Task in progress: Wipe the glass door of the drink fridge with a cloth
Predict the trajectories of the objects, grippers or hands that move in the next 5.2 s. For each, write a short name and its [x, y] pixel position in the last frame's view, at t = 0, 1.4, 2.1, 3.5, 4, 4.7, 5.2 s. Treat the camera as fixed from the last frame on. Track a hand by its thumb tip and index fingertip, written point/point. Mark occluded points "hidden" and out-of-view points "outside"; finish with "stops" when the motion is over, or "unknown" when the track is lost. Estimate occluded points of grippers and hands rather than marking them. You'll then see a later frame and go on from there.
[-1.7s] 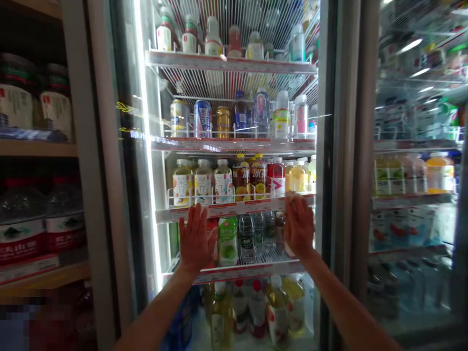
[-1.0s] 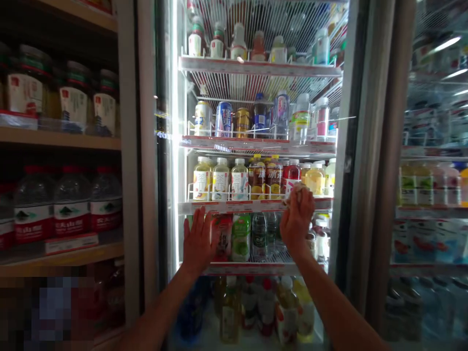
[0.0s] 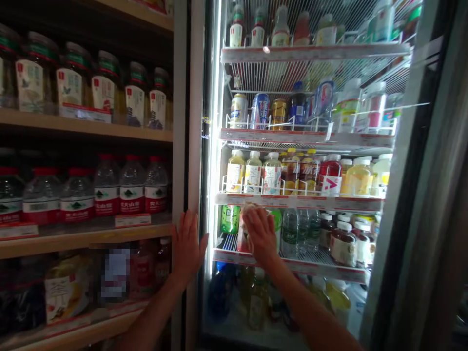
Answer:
small crumpled beige cloth: [252, 214] [326, 227] [352, 231] [250, 223] [304, 228] [344, 256] [386, 257]
left hand: [205, 233]/[195, 214] [277, 236]/[276, 217] [257, 246]/[257, 229] [217, 248]/[209, 230] [262, 256]/[260, 236] [300, 260]/[302, 238] [299, 261]/[302, 239]
right hand: [251, 229]/[243, 215] [324, 245]/[324, 229] [337, 246]/[345, 230] [249, 247]/[240, 235] [302, 250]/[295, 235] [345, 269]/[340, 254] [378, 276]/[382, 258]

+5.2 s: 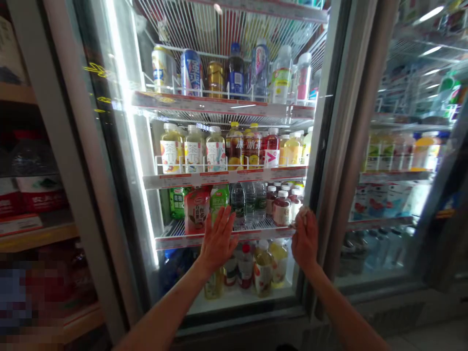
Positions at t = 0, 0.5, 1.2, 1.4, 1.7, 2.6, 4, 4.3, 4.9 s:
small crumpled beige cloth: [303, 215] [274, 194] [292, 168] [254, 178] [263, 157] [231, 129] [211, 91] [267, 88] [252, 79]
left hand: [235, 234]/[234, 214] [219, 207]/[211, 187] [208, 194]/[195, 173] [209, 191]/[197, 170] [198, 188]/[186, 166] [147, 170]/[125, 146] [135, 128]/[103, 90] [153, 122]/[128, 88] [162, 102]/[142, 73]
right hand: [299, 232]/[300, 216] [275, 210]/[272, 195] [282, 186]/[287, 166] [257, 195]/[250, 178] [260, 176]/[261, 154] [226, 150]/[222, 120] [215, 117]/[197, 81] [263, 110]/[261, 74] [256, 103]/[244, 75]

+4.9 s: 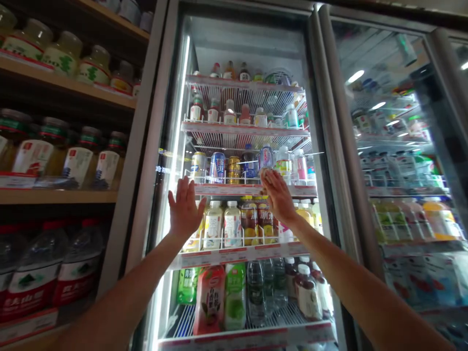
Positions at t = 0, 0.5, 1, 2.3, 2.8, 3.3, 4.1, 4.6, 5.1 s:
small crumpled beige cloth: [268, 177] [236, 172] [238, 172] [192, 150] [185, 154] [186, 153] [311, 198] [285, 198] [241, 202]
left hand: [204, 198]/[193, 179] [194, 194]/[185, 178] [245, 186]/[241, 168] [205, 159]/[205, 147] [197, 158]/[195, 146] [198, 156]/[193, 142] [313, 202]/[321, 198] [283, 203]/[292, 199] [237, 210]/[249, 207]
right hand: [272, 192]/[262, 176] [241, 183]/[229, 168] [244, 178]/[247, 157] [289, 183]/[293, 168] [288, 184]/[293, 168] [327, 189]/[331, 173] [331, 197]/[333, 178] [310, 203]/[310, 184] [279, 203]/[278, 186]

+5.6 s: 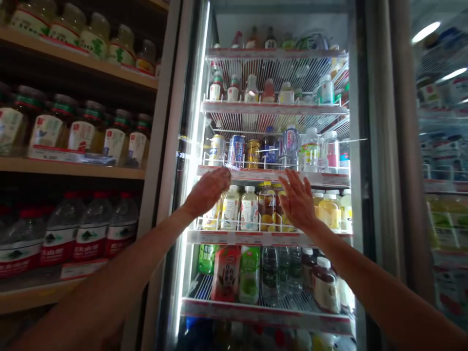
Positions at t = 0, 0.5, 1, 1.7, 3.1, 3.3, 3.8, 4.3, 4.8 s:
small crumpled beige cloth: [223, 177] [217, 189] [199, 205] [214, 236] [340, 262] [333, 228] [303, 249] [266, 262] [243, 301]
left hand: [222, 191]/[231, 181] [219, 205]/[227, 191] [204, 221]/[209, 205] [215, 252]/[222, 237] [342, 273]/[352, 266] [335, 249]/[344, 240] [299, 269]/[313, 261] [262, 276]/[277, 270] [238, 306]/[251, 302]
right hand: [281, 194]/[279, 175] [275, 200]/[271, 180] [271, 217]/[268, 199] [286, 236]/[283, 216] [363, 269]/[370, 246] [364, 269]/[369, 246] [337, 268]/[338, 246] [302, 261]/[303, 240] [269, 257]/[264, 237]

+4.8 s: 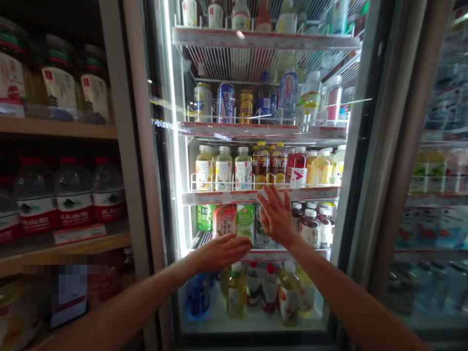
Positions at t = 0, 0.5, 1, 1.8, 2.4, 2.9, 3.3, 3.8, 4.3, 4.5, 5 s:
small crumpled beige cloth: [240, 246] [222, 242] [209, 225] [242, 201] [263, 179] [286, 208] [308, 211] [319, 199] [325, 172] [330, 190] [361, 183]
left hand: [235, 250]/[246, 246] [216, 250]/[228, 248] [201, 235]/[215, 232] [238, 209]/[250, 205] [258, 192]/[269, 184] [281, 211]/[292, 208] [304, 214]/[312, 213] [315, 207]/[326, 206] [323, 191]/[337, 182] [320, 196]/[335, 179] [261, 211]/[259, 190]
right hand: [262, 209]/[258, 192] [263, 215]/[256, 200] [264, 216]/[257, 202] [282, 212]/[283, 196] [296, 211]/[299, 193] [312, 211]/[315, 194] [322, 213]/[328, 194] [340, 216]/[347, 198] [342, 217]/[350, 199] [334, 212]/[343, 191] [343, 191]/[355, 172]

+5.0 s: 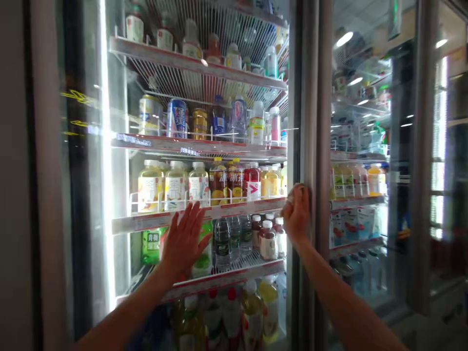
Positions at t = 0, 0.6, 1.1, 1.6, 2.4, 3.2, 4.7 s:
small crumpled beige cloth: [297, 194] [278, 174] [263, 156] [216, 163] [216, 129] [286, 228] [257, 232]
left hand: [212, 231]/[206, 208] [210, 233]/[203, 210] [208, 235]/[203, 211] [144, 192]/[122, 165] [141, 195]/[123, 169] [185, 247]/[180, 223] [199, 268]/[186, 247]
right hand: [286, 201]/[292, 185] [269, 187]/[278, 168] [256, 173]/[260, 152] [222, 178]/[212, 157] [211, 146]/[209, 119] [282, 237]/[288, 222] [258, 248]/[253, 232]

